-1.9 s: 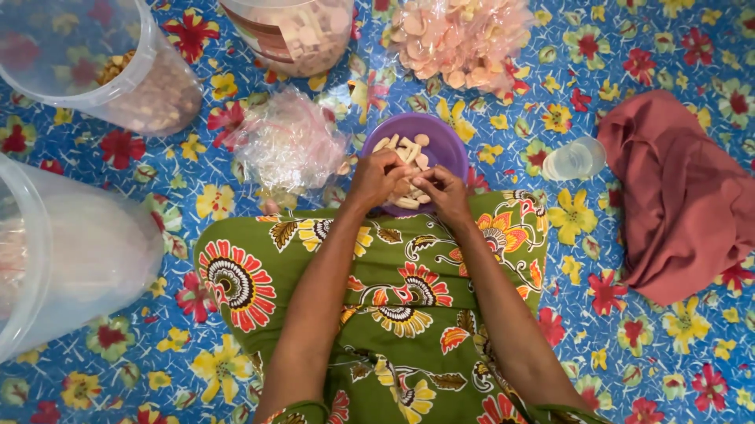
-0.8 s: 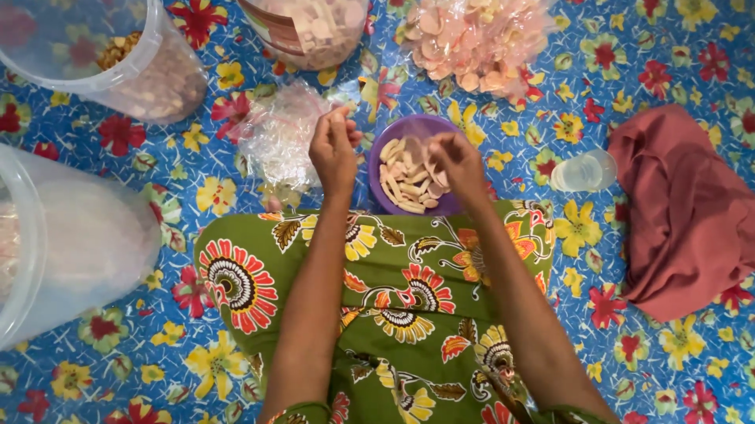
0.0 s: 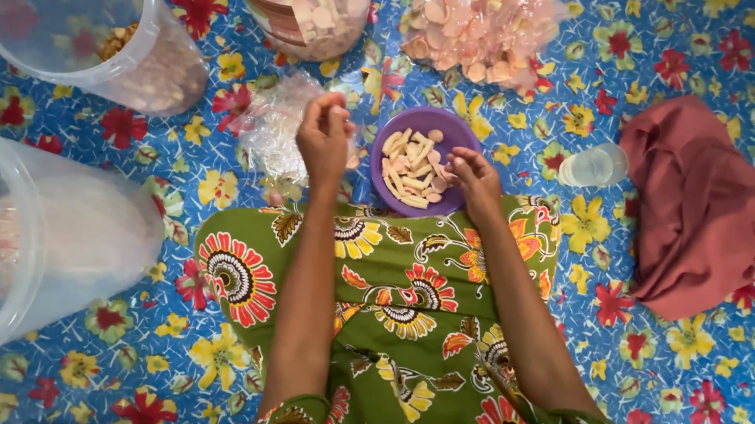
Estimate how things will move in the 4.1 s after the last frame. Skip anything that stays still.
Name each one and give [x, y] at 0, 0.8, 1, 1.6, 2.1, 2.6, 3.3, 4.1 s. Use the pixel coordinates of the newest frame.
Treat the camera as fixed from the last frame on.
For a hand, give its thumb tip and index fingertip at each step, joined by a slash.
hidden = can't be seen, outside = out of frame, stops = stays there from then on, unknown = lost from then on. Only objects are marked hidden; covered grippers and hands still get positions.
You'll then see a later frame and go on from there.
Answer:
small clear plastic bag: hidden hidden [333, 138] [402, 173] [413, 159] [419, 155] [422, 176] [422, 179]
left hand: [335, 109]/[342, 98] [342, 166]/[323, 133] [348, 165]/[326, 137] [394, 208]/[415, 160] [405, 185]/[416, 136] [409, 158]/[412, 147] [429, 172]/[430, 166] [424, 173]/[427, 169]
right hand: [458, 162]/[458, 152] [453, 172]/[454, 160] [452, 171]/[453, 160] [432, 188]/[432, 169] [429, 178]/[427, 167] [434, 168]/[435, 163] [422, 179]/[424, 175] [420, 185]/[425, 180]

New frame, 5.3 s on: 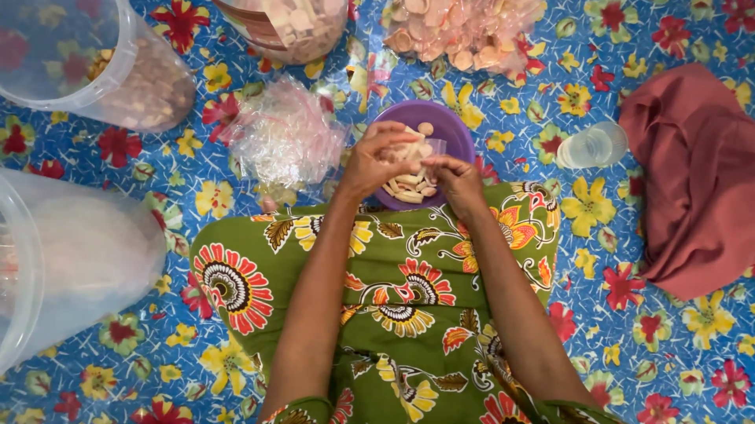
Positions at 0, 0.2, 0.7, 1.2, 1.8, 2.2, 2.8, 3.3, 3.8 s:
small clear plastic bag: [415, 154] [417, 155] [395, 140] [396, 146] [403, 153] [404, 153] [410, 156] [412, 153] [402, 142]
pale yellow snack stick: hidden hidden hidden hidden [424, 156] [423, 161] [407, 161] [405, 155] hidden
left hand: [420, 170]/[415, 137] [420, 170]/[419, 145] [391, 145]/[387, 126] [395, 154]/[392, 135] [396, 162]/[397, 141] [397, 163]/[398, 142] [410, 173]/[413, 150] [413, 165]/[416, 141] [394, 149]/[395, 130]
right hand: [436, 171]/[427, 161] [430, 174]/[425, 165] [422, 174]/[416, 160] [409, 172]/[410, 161] [434, 173]/[435, 164] [433, 173]/[430, 163] [425, 167]/[429, 153] [426, 166]/[439, 141] [419, 177]/[416, 164]

